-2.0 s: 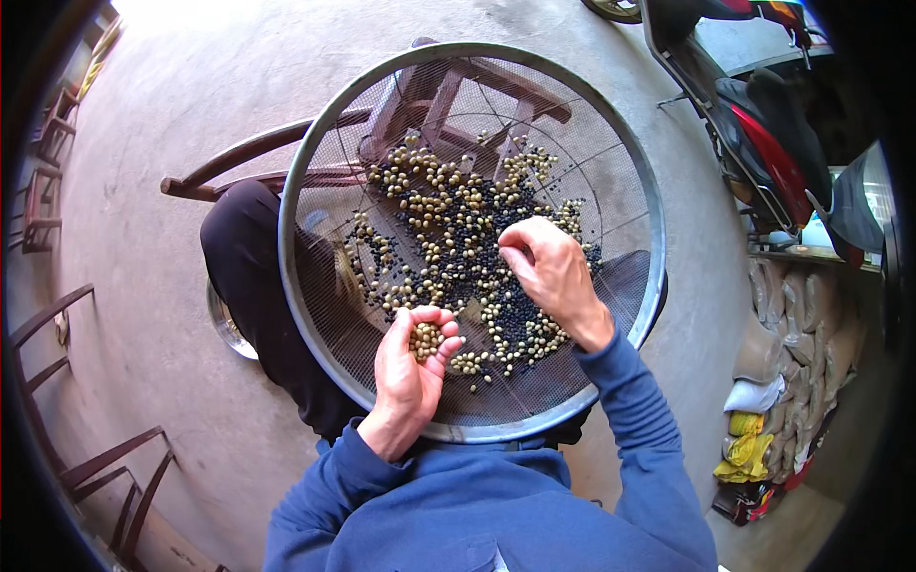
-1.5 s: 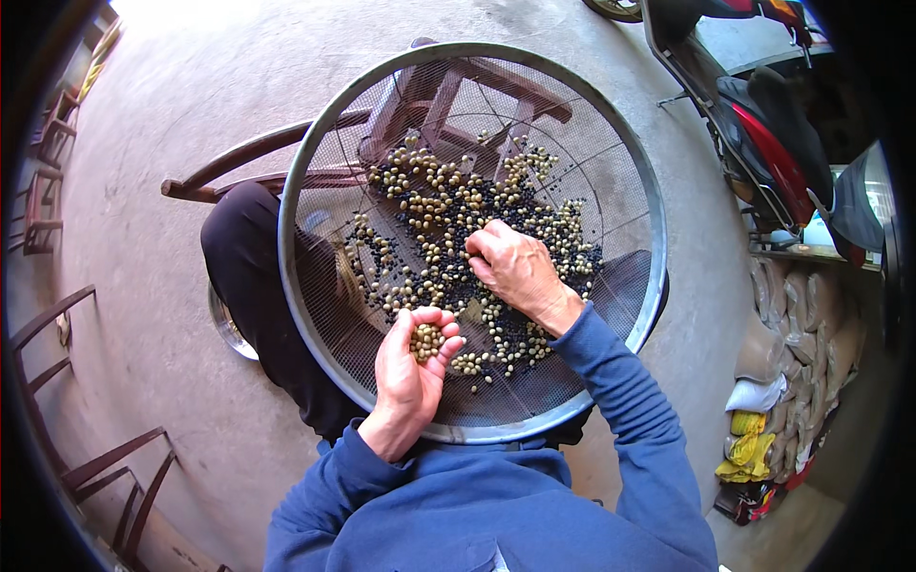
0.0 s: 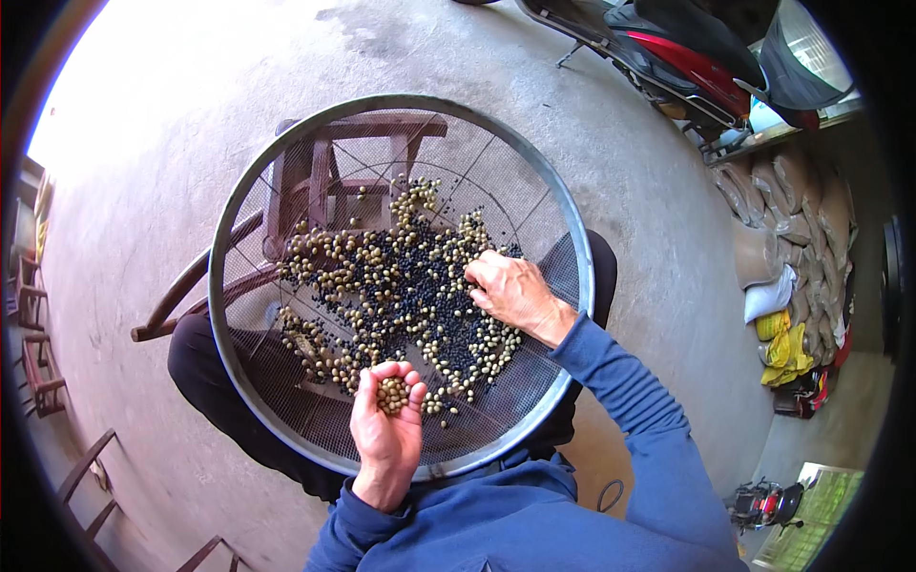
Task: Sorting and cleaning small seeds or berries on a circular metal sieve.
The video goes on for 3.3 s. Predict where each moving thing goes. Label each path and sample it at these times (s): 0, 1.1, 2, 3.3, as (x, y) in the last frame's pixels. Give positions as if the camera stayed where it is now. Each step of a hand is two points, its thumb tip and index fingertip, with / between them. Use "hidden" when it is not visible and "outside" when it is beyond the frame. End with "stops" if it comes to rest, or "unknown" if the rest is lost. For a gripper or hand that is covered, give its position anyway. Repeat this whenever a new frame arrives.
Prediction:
left hand: (357, 371)/(388, 368) (368, 365)/(399, 363) stops
right hand: (473, 291)/(477, 280) (416, 390)/(408, 374) (477, 322)/(473, 316) (416, 389)/(408, 374)

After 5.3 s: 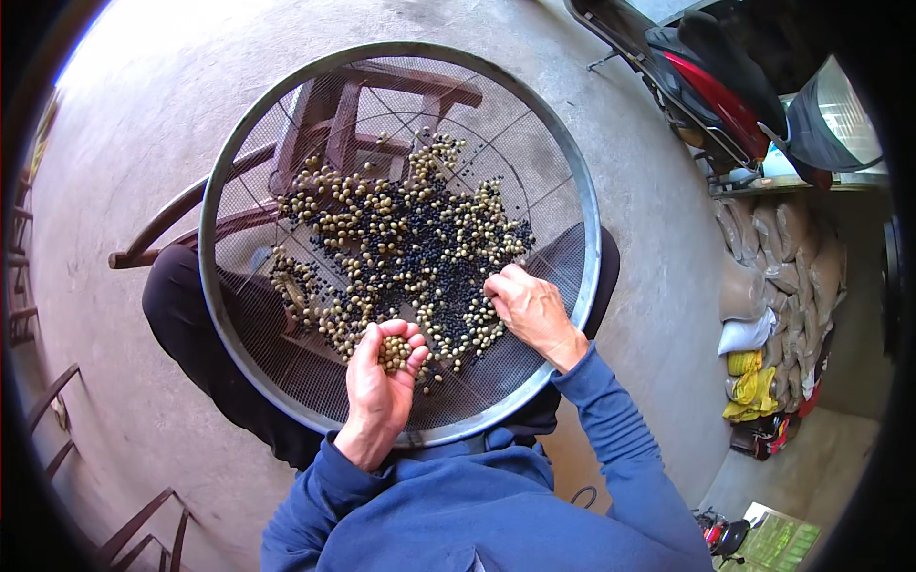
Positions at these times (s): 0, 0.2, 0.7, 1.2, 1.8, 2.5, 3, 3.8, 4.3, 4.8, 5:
right hand: (498, 297)/(495, 290) (488, 301)/(491, 298) (494, 296)/(497, 289) (489, 304)/(491, 295) (430, 339)/(430, 326) (471, 308)/(479, 299) (451, 314)/(461, 312) (500, 307)/(503, 297) (485, 307)/(488, 303) (452, 332)/(450, 322) (486, 312)/(490, 305)

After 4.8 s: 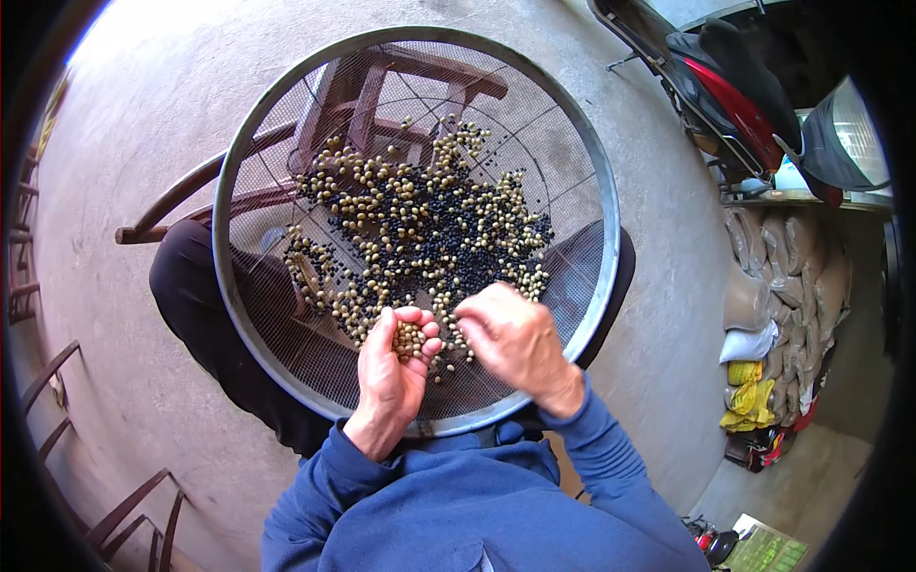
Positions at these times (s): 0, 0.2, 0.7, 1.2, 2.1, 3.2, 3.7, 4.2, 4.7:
handful of pale seeds: (409, 339) (398, 344) (217, 377) (241, 342) hidden hidden hidden hidden hidden
left hand: (378, 309)/(409, 313) (374, 309)/(402, 317) (185, 327)/(200, 364) (217, 334)/(230, 331) (236, 336)/(243, 327) (330, 310)/(346, 307) (350, 320)/(378, 315) (343, 318)/(372, 327) (345, 319)/(380, 314)
right hand: (464, 323)/(462, 313) (497, 304)/(501, 298) (486, 315)/(487, 306) (497, 309)/(497, 304) (501, 304)/(499, 297) (418, 333)/(419, 325) (399, 345)/(401, 339) (427, 264)/(430, 255) (395, 336)/(396, 328)

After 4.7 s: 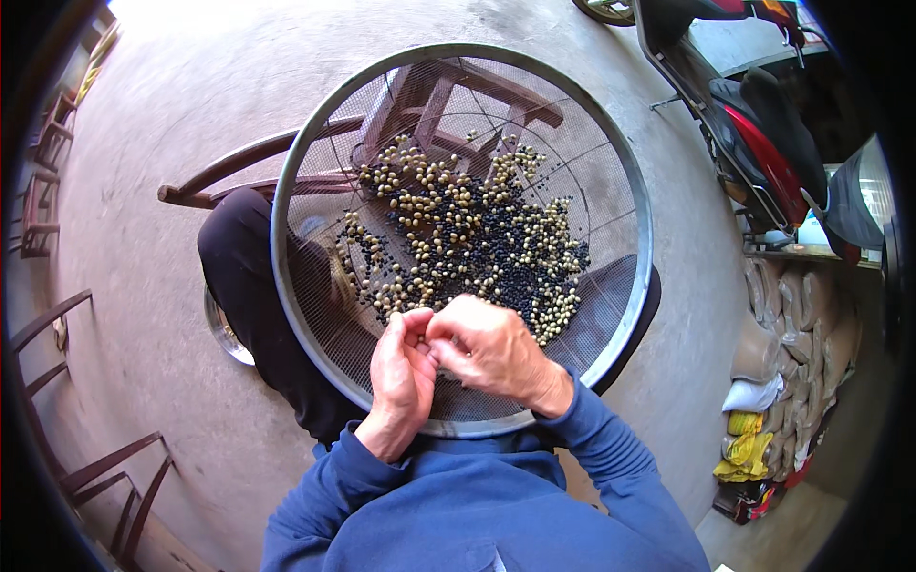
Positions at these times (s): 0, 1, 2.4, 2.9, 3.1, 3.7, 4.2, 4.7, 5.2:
left hand: (389, 313)/(425, 314) (390, 313)/(423, 315) (381, 314)/(413, 320) (385, 313)/(416, 322) (388, 313)/(418, 322) (372, 315)/(406, 317) (381, 313)/(413, 321) (372, 316)/(403, 313) (378, 314)/(411, 321)
right hand: (442, 336)/(444, 329) (459, 280)/(457, 273) (429, 276)/(428, 268) (428, 180)/(430, 174) (437, 188)/(436, 184) (413, 256)/(419, 248) (430, 187)/(430, 188) (403, 328)/(405, 317) (408, 246)/(396, 193)

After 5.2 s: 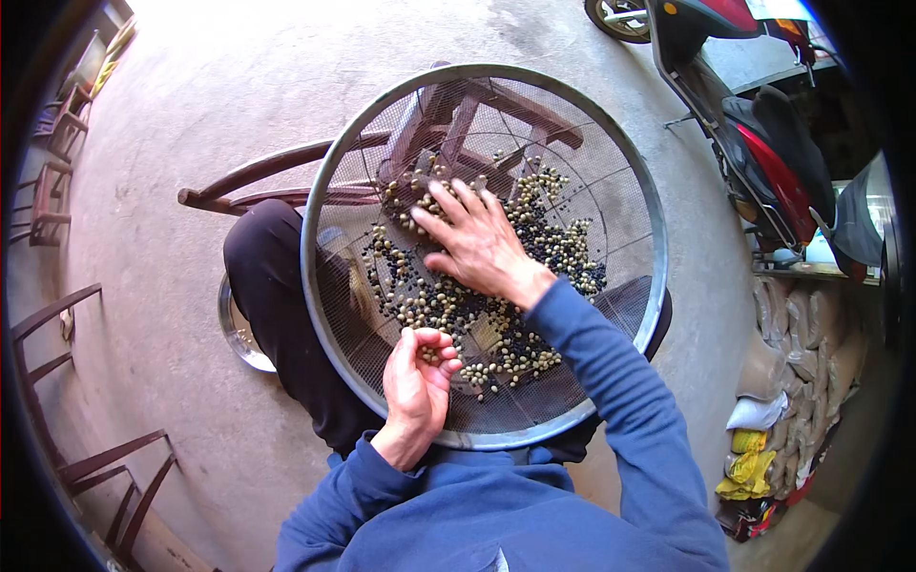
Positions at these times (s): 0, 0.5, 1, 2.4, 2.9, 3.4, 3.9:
handful of pale seeds: (429, 355) (432, 354) (430, 354) (450, 336) (446, 336) (447, 336) hidden
left hand: (400, 327)/(433, 335) (408, 326)/(434, 337) (406, 325)/(432, 336) (425, 306)/(456, 314) (417, 308)/(450, 313) (421, 308)/(455, 314) (406, 307)/(449, 304)
right hand: (431, 261)/(422, 208) (535, 311)/(533, 301) (502, 250)/(505, 244) (501, 213)/(502, 209) (495, 203)/(497, 201) (484, 188)/(488, 185) (454, 329)/(452, 322)

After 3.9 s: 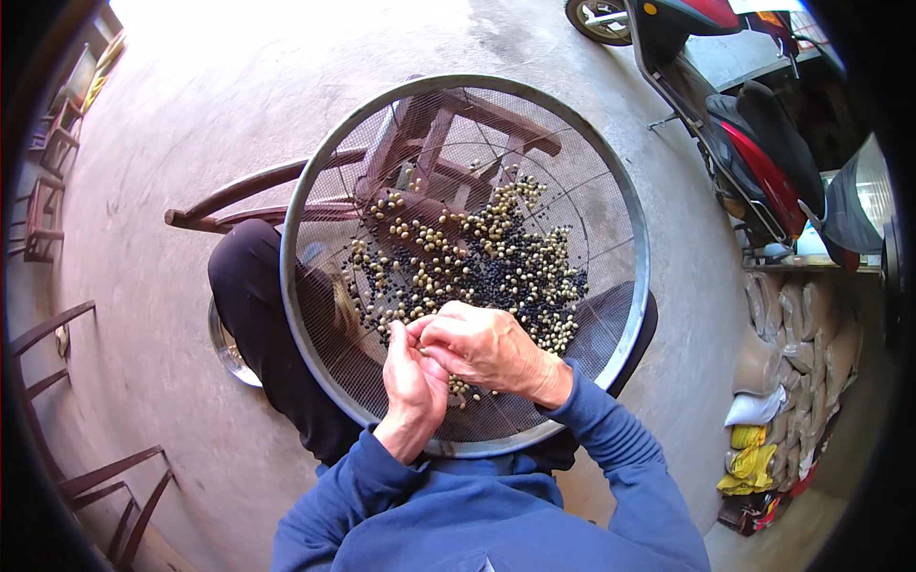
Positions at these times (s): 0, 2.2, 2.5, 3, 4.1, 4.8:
right hand: (433, 342)/(431, 334) (464, 220)/(462, 218) (436, 344)/(442, 336) (447, 215)/(445, 215) (442, 218)/(438, 215) (443, 341)/(442, 338)

